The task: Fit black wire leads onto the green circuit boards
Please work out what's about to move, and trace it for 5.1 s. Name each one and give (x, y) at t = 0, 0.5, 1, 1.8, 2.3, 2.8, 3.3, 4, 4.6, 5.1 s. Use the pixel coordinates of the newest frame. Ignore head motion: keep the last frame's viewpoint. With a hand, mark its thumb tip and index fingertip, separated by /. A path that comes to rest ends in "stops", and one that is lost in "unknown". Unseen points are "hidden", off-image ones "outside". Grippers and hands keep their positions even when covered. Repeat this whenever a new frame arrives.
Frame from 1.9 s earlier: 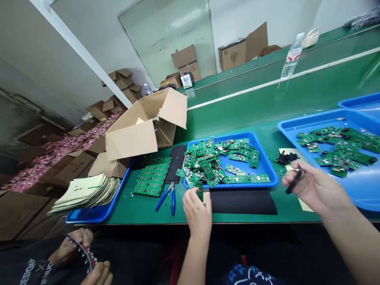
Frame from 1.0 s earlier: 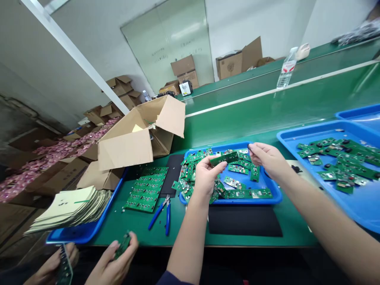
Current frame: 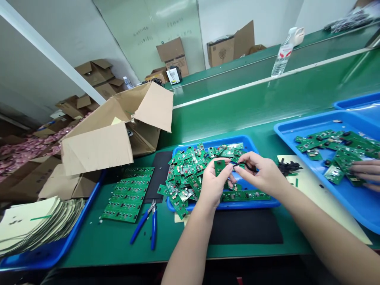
green circuit board: (222, 166) (218, 168) (230, 173) (230, 173) (230, 173) (229, 173) (225, 166) (239, 163) stops
thin black strip: (245, 165) (245, 166) (247, 173) (247, 173) (247, 173) (248, 168) (244, 143) (249, 151) (239, 160) (241, 154)
left hand: (235, 166)/(230, 162) (223, 162)/(227, 156) (227, 172)/(231, 160) (232, 170)/(238, 159) (232, 165)/(236, 159) (231, 165)/(238, 165) (225, 162)/(234, 162) (243, 173)/(242, 158) (244, 173)/(241, 162) (242, 173)/(239, 161)
right hand: (236, 170)/(239, 166) (238, 169)/(238, 167) (236, 171)/(237, 176) (237, 170)/(238, 175) (237, 169)/(239, 175) (239, 165)/(235, 166) (255, 158)/(251, 148) (243, 161)/(242, 164) (240, 167)/(236, 161) (242, 164)/(244, 169)

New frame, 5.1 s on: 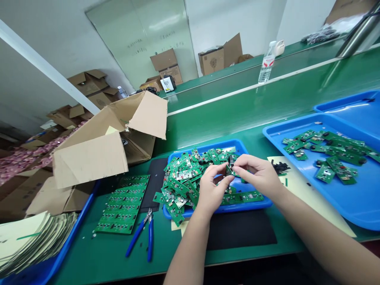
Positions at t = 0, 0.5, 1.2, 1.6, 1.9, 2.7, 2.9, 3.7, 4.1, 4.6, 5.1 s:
green circuit board: (229, 168) (212, 166) (223, 168) (229, 182) (234, 184) (234, 176) (233, 173) (234, 179) (234, 171) stops
thin black strip: (232, 158) (221, 170) (255, 154) (251, 145) (293, 215) (268, 199) (237, 175) (242, 160) (244, 153) (234, 161) (231, 149)
left hand: (234, 177)/(231, 165) (217, 172)/(214, 158) (225, 173)/(221, 161) (233, 188)/(229, 175) (234, 188)/(237, 179) (239, 186)/(234, 169) (238, 184)/(233, 167) (233, 177)/(239, 165) (237, 183)/(236, 167) (232, 179)/(231, 164) (234, 179)/(233, 164)
right hand: (233, 168)/(235, 173) (290, 177)/(272, 197) (238, 162)/(232, 177) (245, 159)/(238, 162) (243, 166)/(243, 183) (235, 180)/(245, 191) (235, 172)/(240, 180) (238, 165)/(229, 165) (247, 157)/(248, 138) (237, 162)/(238, 164) (235, 166)/(238, 169)

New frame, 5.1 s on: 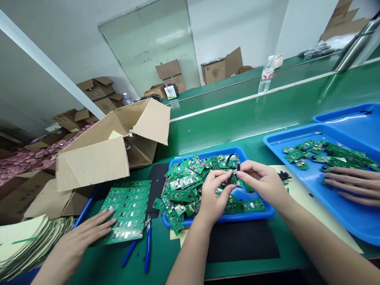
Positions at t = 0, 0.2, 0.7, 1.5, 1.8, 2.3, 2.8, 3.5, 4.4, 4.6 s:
green circuit board: (233, 178) (231, 177) (235, 180) (226, 177) (228, 176) (229, 176) (232, 179) (234, 177) (311, 177) (330, 177)
thin black strip: (233, 157) (234, 162) (231, 156) (230, 197) (243, 201) (257, 203) (249, 195) (254, 191) (311, 170) (321, 166)
left hand: (235, 187)/(234, 172) (231, 183)/(232, 170) (237, 189)/(239, 175) (223, 183)/(224, 171) (223, 182)/(227, 171) (228, 184)/(228, 170) (235, 186)/(237, 174) (234, 182)/(230, 174) (234, 197)/(234, 187) (227, 199)/(230, 196)
right hand: (237, 174)/(240, 177) (236, 177)/(239, 183) (236, 172)/(239, 177) (240, 176)/(231, 177) (230, 180)/(232, 186) (231, 178)/(239, 188) (232, 183)/(241, 188) (233, 172)/(238, 170) unknown

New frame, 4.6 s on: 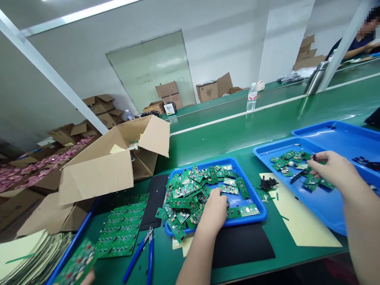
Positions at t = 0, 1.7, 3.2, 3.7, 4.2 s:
thin black strip: (303, 172) (249, 194) (247, 183) stops
green circuit board: hidden (234, 179) (241, 171) stops
right hand: (304, 161)/(311, 160) (232, 181)/(238, 179) (242, 172)/(247, 170) stops

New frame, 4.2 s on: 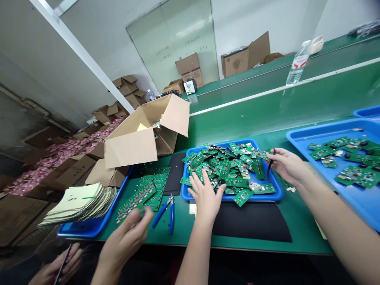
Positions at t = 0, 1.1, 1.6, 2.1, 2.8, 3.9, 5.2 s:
thin black strip: (270, 166) (270, 172) (267, 177) (256, 182) (254, 179) (263, 175) (266, 158)
green circuit board: (264, 156) (248, 167) (249, 171) (246, 175) (242, 165) (248, 178) (252, 176)
left hand: (228, 182)/(213, 168) (253, 173)/(250, 164) (184, 157)/(205, 167) (259, 173)/(258, 173) (195, 167)/(206, 167) (252, 173)/(260, 165) (194, 176)/(194, 157)
right hand: (266, 154)/(272, 154) (264, 161)/(267, 156) (256, 173)/(260, 166) (261, 170)/(257, 169) (256, 168)/(252, 167) (254, 175)/(257, 180) (265, 164)/(259, 153)

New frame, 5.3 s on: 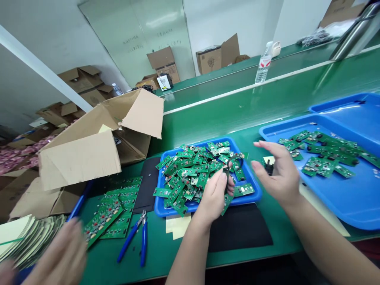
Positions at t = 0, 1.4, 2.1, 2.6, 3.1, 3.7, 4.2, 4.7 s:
thin black strip: (248, 166) (269, 195) (242, 186) (248, 187) (240, 170) (244, 166) (248, 162) (247, 185)
green circuit board: (232, 185) (233, 169) (227, 169) hidden hidden (232, 171) stops
right hand: (252, 164)/(250, 151) (240, 178)/(243, 190) (237, 172)/(232, 159) (237, 171)/(238, 176) (241, 169)/(238, 166) (256, 159)/(255, 154) (241, 174)/(239, 177) (240, 170)/(238, 183)

